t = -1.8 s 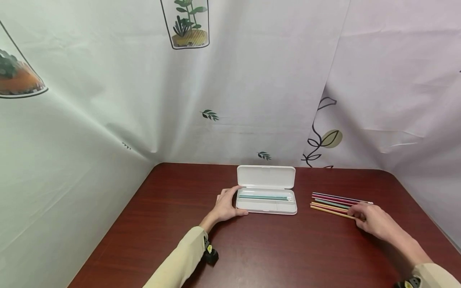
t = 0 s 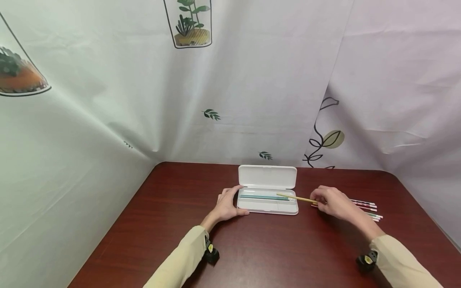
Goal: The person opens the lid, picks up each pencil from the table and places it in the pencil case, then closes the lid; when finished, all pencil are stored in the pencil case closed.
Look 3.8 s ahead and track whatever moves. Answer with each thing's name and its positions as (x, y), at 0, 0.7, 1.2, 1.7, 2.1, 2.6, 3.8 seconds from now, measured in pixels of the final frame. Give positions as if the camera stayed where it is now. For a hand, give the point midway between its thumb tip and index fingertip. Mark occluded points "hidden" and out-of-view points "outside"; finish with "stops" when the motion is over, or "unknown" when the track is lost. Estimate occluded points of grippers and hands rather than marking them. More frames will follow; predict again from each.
yellow pencil: (305, 200) (286, 195) (274, 193) (269, 194) stops
right hand: (315, 205) (296, 199) (284, 197) (276, 196) (273, 195) (275, 194) (362, 221)

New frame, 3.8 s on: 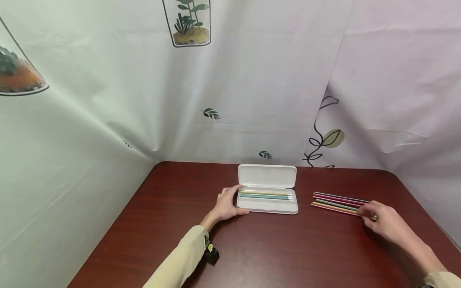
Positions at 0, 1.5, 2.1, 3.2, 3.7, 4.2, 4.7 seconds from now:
red and white pencil: (343, 212) (343, 212) (341, 212) (304, 198) (287, 196) (273, 195) (267, 196)
right hand: (362, 221) (361, 220) (360, 222) (321, 204) (304, 201) (289, 200) (282, 199)

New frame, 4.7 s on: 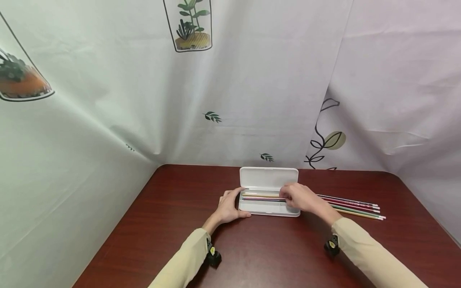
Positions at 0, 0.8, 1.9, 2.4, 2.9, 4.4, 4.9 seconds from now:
yellow pencil: (347, 212) (347, 212) (347, 212) (347, 212) (346, 212) (332, 205) (315, 202)
right hand: (284, 202) (292, 199) (364, 220) (364, 221) (363, 220) (348, 213) (330, 208)

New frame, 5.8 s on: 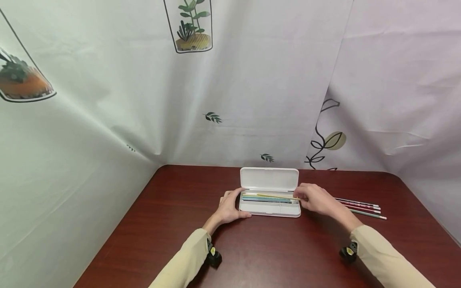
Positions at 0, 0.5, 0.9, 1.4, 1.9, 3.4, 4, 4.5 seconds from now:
yellow pencil: (282, 198) (271, 198) (267, 199) stops
right hand: (297, 202) (286, 201) (282, 202) (287, 199) (337, 207) (370, 220) (371, 222) (365, 220)

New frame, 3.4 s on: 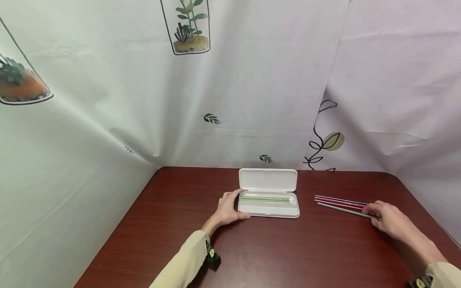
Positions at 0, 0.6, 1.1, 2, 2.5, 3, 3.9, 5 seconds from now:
green pencil: (349, 211) (349, 212) (345, 209) (318, 202) (298, 198) (283, 197) (267, 198) (266, 199)
right hand: (369, 220) (369, 222) (364, 220) (337, 209) (316, 204) (301, 202) (283, 202) (300, 198)

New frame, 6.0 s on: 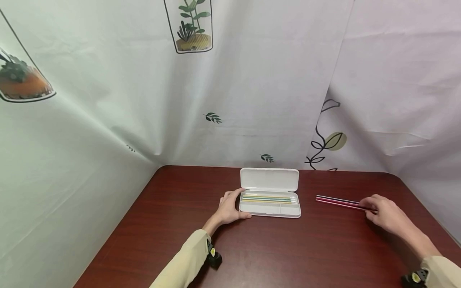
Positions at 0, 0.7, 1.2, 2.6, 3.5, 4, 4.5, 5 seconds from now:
red pencil: (347, 206) (348, 206) (347, 207) (325, 202) (295, 198) (282, 197) (271, 198) (267, 197)
right hand: (364, 213) (363, 214) (364, 215) (342, 208) (311, 202) (298, 201) (286, 201) (282, 200)

